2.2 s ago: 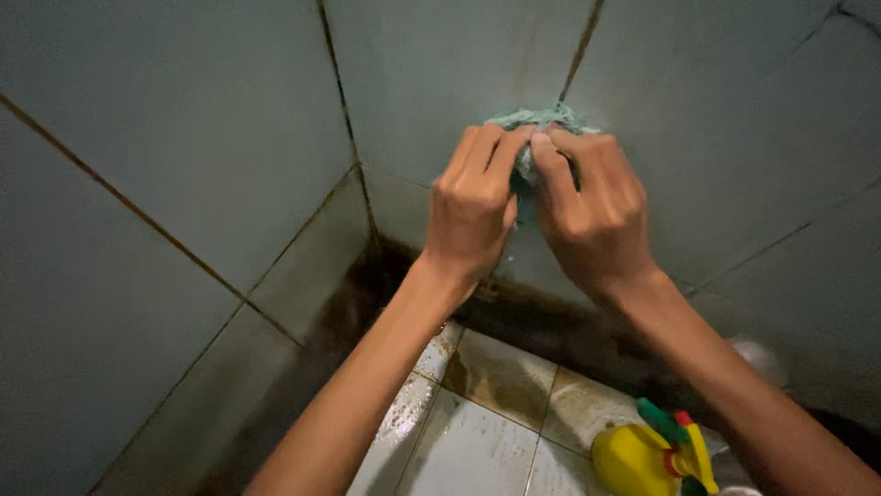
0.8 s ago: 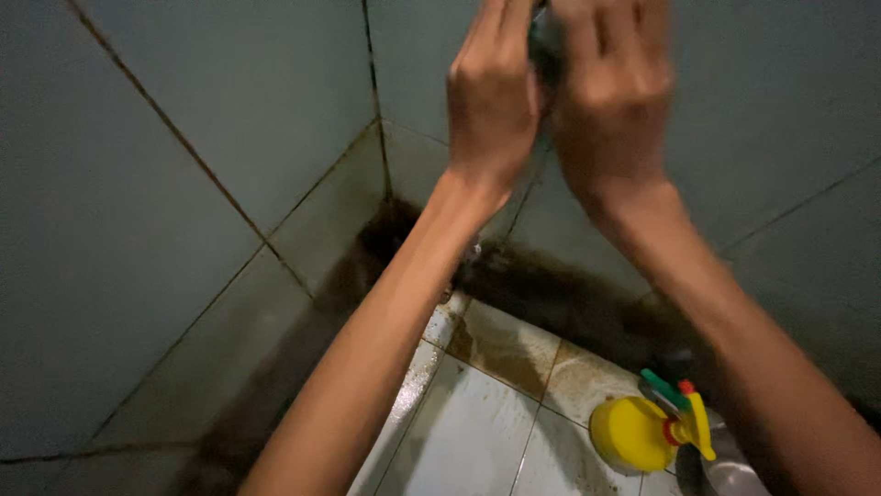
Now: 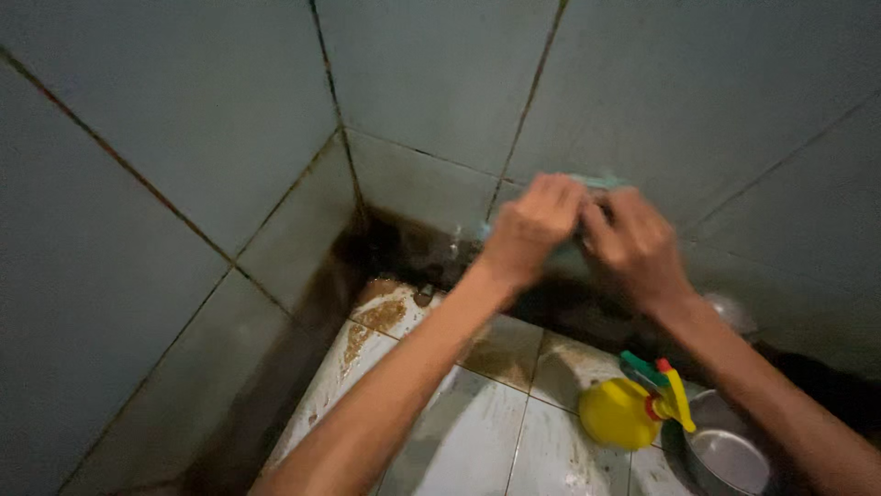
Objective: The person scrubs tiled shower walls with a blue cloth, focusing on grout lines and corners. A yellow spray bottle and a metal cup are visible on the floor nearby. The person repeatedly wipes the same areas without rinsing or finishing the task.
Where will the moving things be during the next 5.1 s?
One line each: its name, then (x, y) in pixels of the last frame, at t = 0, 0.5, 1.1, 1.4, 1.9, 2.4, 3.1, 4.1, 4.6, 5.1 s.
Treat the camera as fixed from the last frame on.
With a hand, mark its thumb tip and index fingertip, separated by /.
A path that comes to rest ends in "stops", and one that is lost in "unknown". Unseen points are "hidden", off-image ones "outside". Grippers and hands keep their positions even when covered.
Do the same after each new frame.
light blue cleaning cloth: (584, 200) (535, 202) (643, 236) (726, 266) (533, 208) (512, 200) (367, 162) (328, 148) (335, 171) (361, 175)
left hand: (555, 210)/(567, 191) (505, 222)/(518, 193) (609, 243)/(617, 234) (701, 269)/(706, 266) (502, 225)/(515, 199) (489, 203)/(496, 190) (363, 179)/(355, 150) (330, 199)/(316, 150) (332, 236)/(318, 179) (333, 239)/(326, 182)
right hand: (590, 230)/(590, 209) (548, 231)/(538, 210) (656, 269)/(649, 247) (721, 289)/(726, 278) (546, 249)/(539, 220) (541, 224)/(512, 197) (396, 189)/(377, 159) (356, 184)/(337, 154) (357, 179)/(340, 156) (381, 177)/(370, 164)

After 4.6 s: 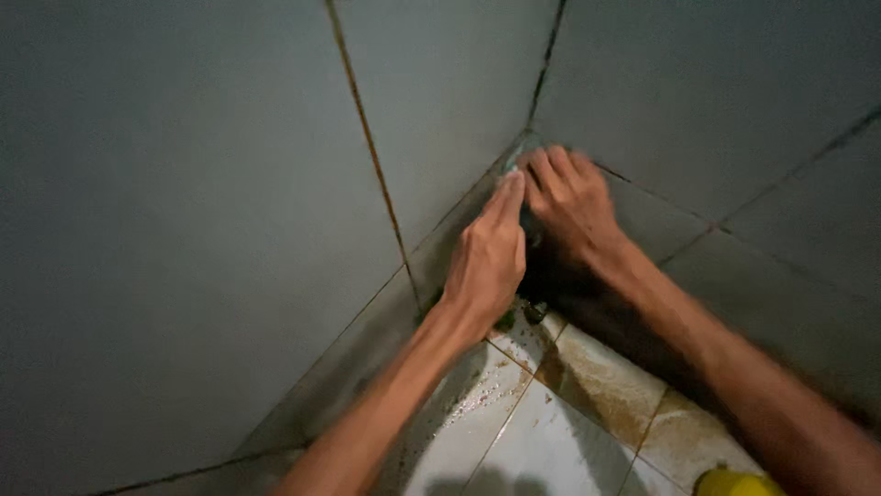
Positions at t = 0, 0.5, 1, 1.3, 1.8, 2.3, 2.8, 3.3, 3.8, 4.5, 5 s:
light blue cleaning cloth: (523, 165) (535, 172) (560, 172) (567, 190) (559, 202) (567, 161) (554, 145) (527, 210) (535, 210) (518, 239) (589, 167)
left hand: (510, 227)/(511, 171) (506, 230)/(515, 175) (535, 234)/(547, 177) (535, 235)/(547, 181) (542, 231)/(563, 173) (520, 233)/(517, 191) (504, 243)/(508, 196) (502, 271)/(508, 216) (501, 277)/(516, 218) (493, 308)/(507, 248) (567, 223)/(579, 179)
right hand: (536, 176)/(527, 151) (553, 177)/(547, 162) (585, 178)/(577, 157) (588, 167)/(584, 151) (570, 238)/(558, 215) (590, 157)/(585, 141) (596, 136)/(587, 125) (550, 210)/(543, 196) (544, 237)/(537, 216) (535, 263)/(530, 247) (613, 190)/(613, 177)

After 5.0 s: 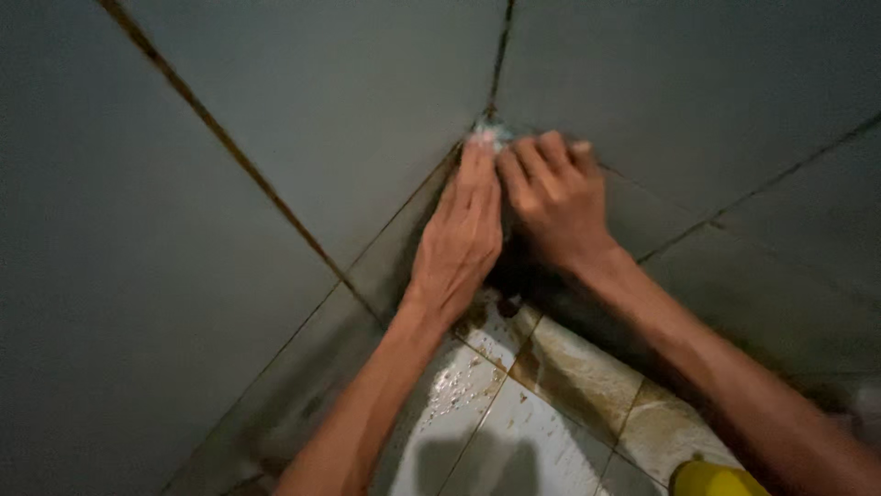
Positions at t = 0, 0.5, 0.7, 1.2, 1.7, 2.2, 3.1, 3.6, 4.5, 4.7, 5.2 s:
light blue cleaning cloth: (493, 141) (553, 169) (645, 224) (577, 157) (706, 211) (580, 169) (839, 308) outside outside outside outside
left hand: (477, 201)/(482, 154) (529, 205)/(546, 163) (613, 234)/(641, 203) (551, 169)/(586, 133) (666, 218)/(692, 197) (577, 188)/(578, 164) (804, 298)/(835, 287) outside outside outside outside
right hand: (520, 163)/(516, 150) (583, 207)/(576, 172) (679, 241)/(669, 211) (608, 177)/(614, 143) (721, 241)/(721, 216) (596, 198)/(602, 171) (866, 333)/(876, 315) outside outside outside outside

